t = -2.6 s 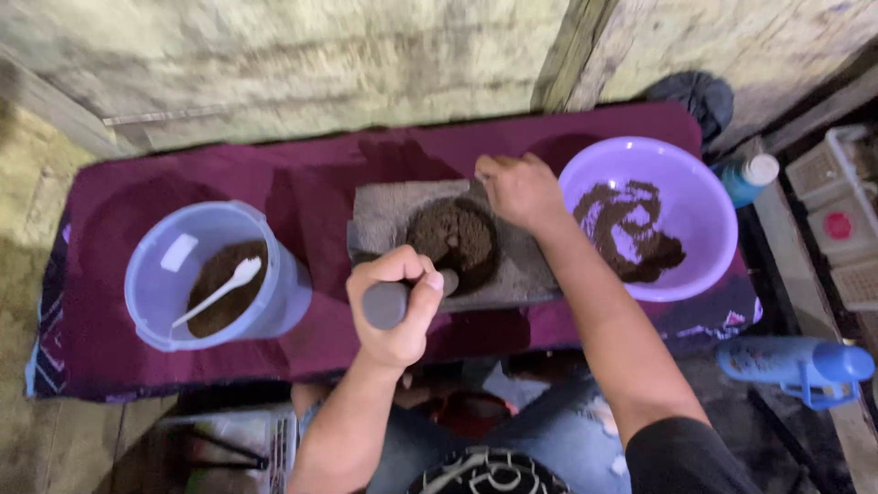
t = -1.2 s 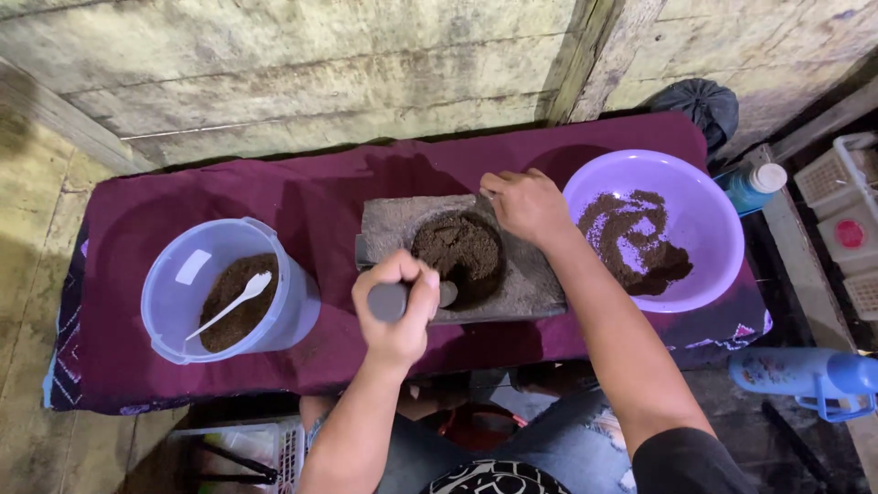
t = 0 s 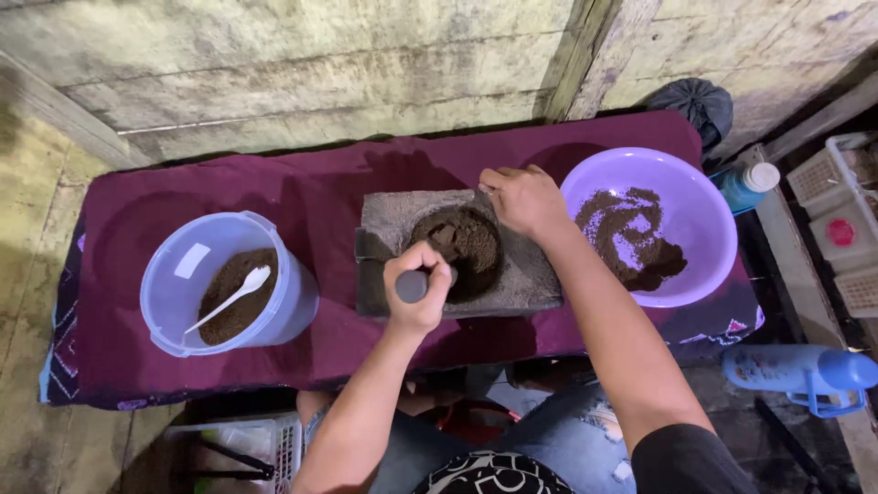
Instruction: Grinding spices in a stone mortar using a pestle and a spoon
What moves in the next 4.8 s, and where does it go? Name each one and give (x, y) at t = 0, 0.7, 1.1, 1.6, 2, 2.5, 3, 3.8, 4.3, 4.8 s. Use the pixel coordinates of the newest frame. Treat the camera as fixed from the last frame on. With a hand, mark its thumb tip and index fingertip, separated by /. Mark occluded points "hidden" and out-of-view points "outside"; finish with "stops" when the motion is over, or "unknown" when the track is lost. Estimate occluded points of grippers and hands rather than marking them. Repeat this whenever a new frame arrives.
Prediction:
dark grey cylindrical pestle: (418, 283) (399, 292) (416, 275) (418, 267) (424, 270) (424, 283) (424, 266) (411, 304) (408, 298) (412, 292)
left hand: (448, 262)/(435, 280) (429, 272)/(409, 298) (445, 250)/(434, 280) (450, 247)/(440, 273) (450, 248)/(434, 271) (451, 263)/(438, 284) (448, 242)/(436, 266) (445, 283)/(417, 309) (443, 277)/(424, 307) (441, 269)/(435, 291)

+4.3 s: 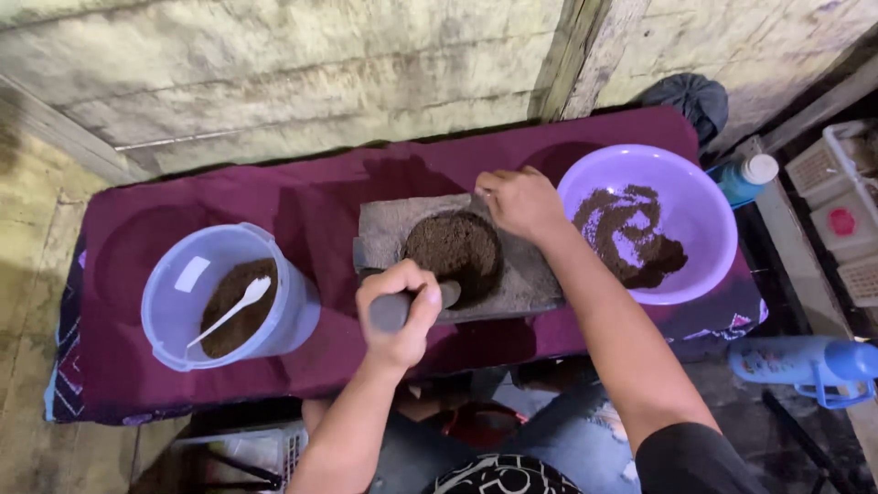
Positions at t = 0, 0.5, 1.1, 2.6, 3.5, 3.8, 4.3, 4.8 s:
dark grey cylindrical pestle: (406, 306) (411, 300) (407, 293) (391, 274) (378, 270) (374, 271) (364, 271) (372, 271)
metal spoon: hidden hidden hidden (472, 183) (468, 240) (470, 225) (464, 272) (458, 240)
left hand: (440, 283)/(423, 314) (438, 275)/(433, 298) (427, 273)/(414, 296) (399, 249)/(394, 271) (371, 241)/(368, 257) stops
right hand: (487, 194)/(482, 193) (487, 195)/(478, 193) (482, 191)/(477, 195) (483, 183)/(477, 184) (483, 256)/(478, 253) (488, 245)/(481, 237) (479, 284)/(474, 286) (472, 236)/(467, 239)

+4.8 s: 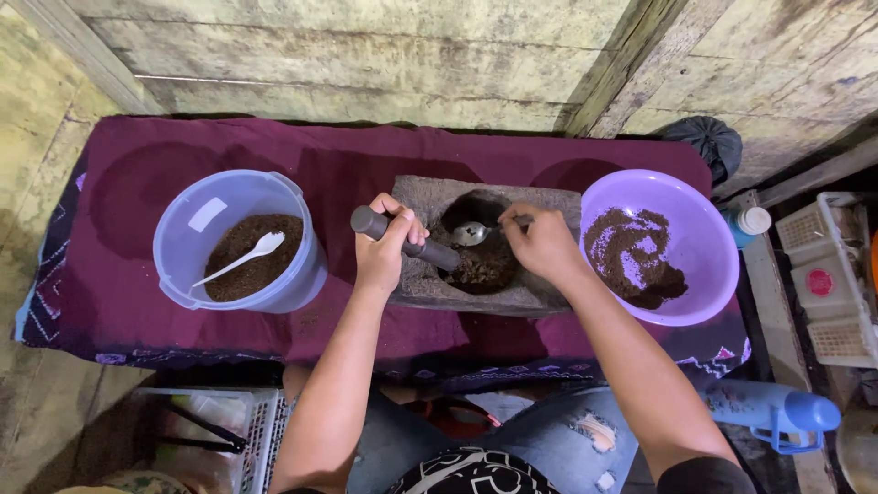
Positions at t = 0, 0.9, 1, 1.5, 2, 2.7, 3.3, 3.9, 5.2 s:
metal spoon: (491, 226) (515, 243) (516, 253) (500, 223) (503, 235) (495, 275) (512, 260) (513, 267) (453, 215)
right hand: (506, 224)/(500, 227) (528, 256)/(520, 254) (531, 266)/(520, 264) (504, 228)/(500, 228) (514, 248)/(508, 245) (509, 276)/(500, 281) (513, 263)/(518, 261) (505, 259)/(510, 273) (471, 221)/(456, 220)

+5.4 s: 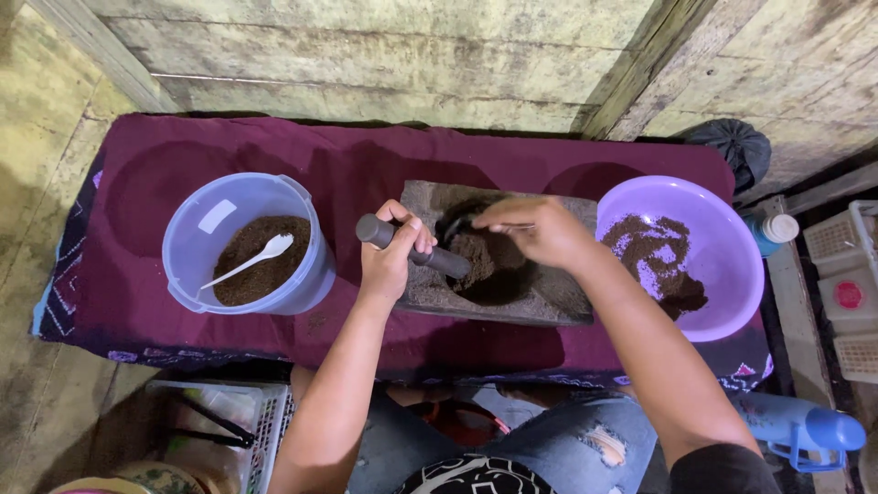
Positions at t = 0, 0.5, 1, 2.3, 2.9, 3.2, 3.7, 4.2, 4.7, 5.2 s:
metal spoon: (469, 220) (519, 235) (511, 252) (519, 253) (495, 234) (504, 278) (493, 232) (528, 247) (504, 233) (529, 185)
right hand: (500, 225)/(477, 227) (537, 251)/(532, 251) (523, 271)/(512, 266) (536, 261)/(522, 261) (511, 248)/(503, 246) (524, 290)/(515, 288) (510, 236)/(501, 234) (543, 266)/(536, 259) (512, 252)/(499, 241) (557, 192)/(540, 186)

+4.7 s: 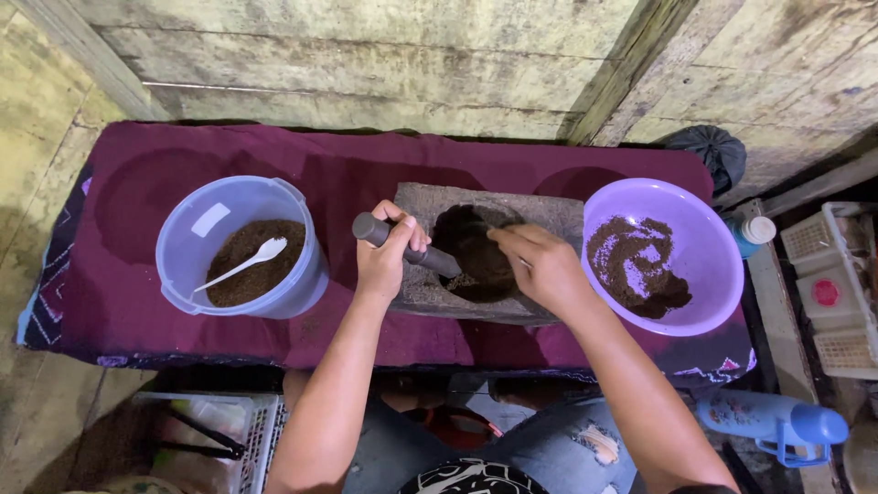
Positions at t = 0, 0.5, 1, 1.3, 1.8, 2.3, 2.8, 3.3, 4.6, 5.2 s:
dark grey cylindrical pestle: (407, 247) (408, 247) (428, 251) (439, 274) (441, 274) (441, 269) (445, 268) (455, 265) (457, 280) (460, 268)
metal spoon: (494, 229) (516, 183) (503, 176) (505, 176) (504, 184) (507, 180) (507, 183) hidden hidden hidden
left hand: (412, 218)/(409, 232) (412, 216)/(408, 231) (447, 215)/(427, 237) (472, 257)/(455, 269) (469, 251)/(454, 275) (466, 249)/(455, 267) (472, 250)/(454, 271) (485, 246)/(468, 270) (492, 262)/(464, 287) (494, 250)/(476, 274)
right hand: (501, 248)/(489, 237) (544, 189)/(527, 184) (509, 178)/(507, 178) (512, 189)/(511, 185) (510, 193)/(511, 188) (517, 189)/(516, 187) (510, 190)/(515, 188) stops

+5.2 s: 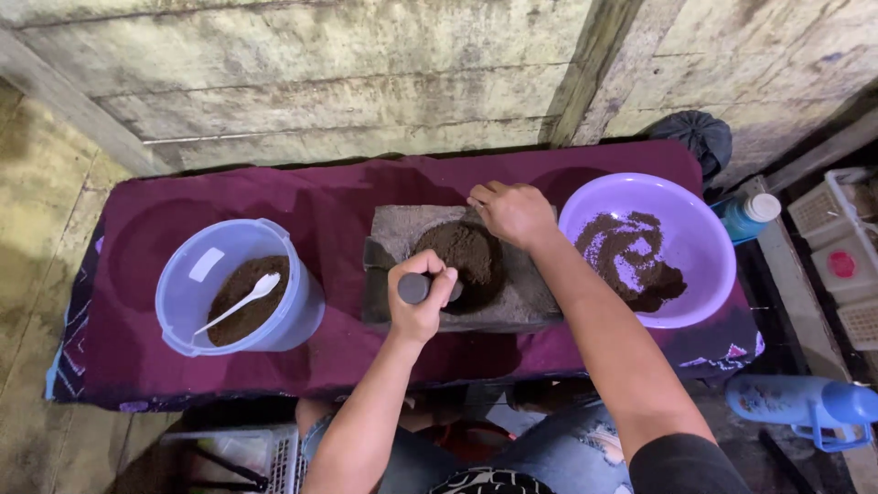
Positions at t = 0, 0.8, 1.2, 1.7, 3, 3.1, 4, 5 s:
dark grey cylindrical pestle: (423, 288) (412, 315) (409, 310) (404, 308) (416, 291) (407, 293) (425, 283) (406, 230)
metal spoon: hidden hidden hidden hidden hidden hidden (470, 194) (467, 233)
left hand: (453, 268)/(439, 293) (459, 295)/(429, 325) (454, 295)/(435, 318) (443, 286)/(422, 315) (445, 270)/(430, 293) (434, 272)/(414, 289) (453, 264)/(439, 282) (409, 201)/(414, 216)
right hand: (477, 205)/(480, 200) (480, 208)/(481, 202) (479, 207)/(481, 204) (476, 208)/(482, 207) (474, 207)/(473, 203) (475, 208)/(473, 203) (481, 198)/(475, 199) (476, 237)/(470, 233)

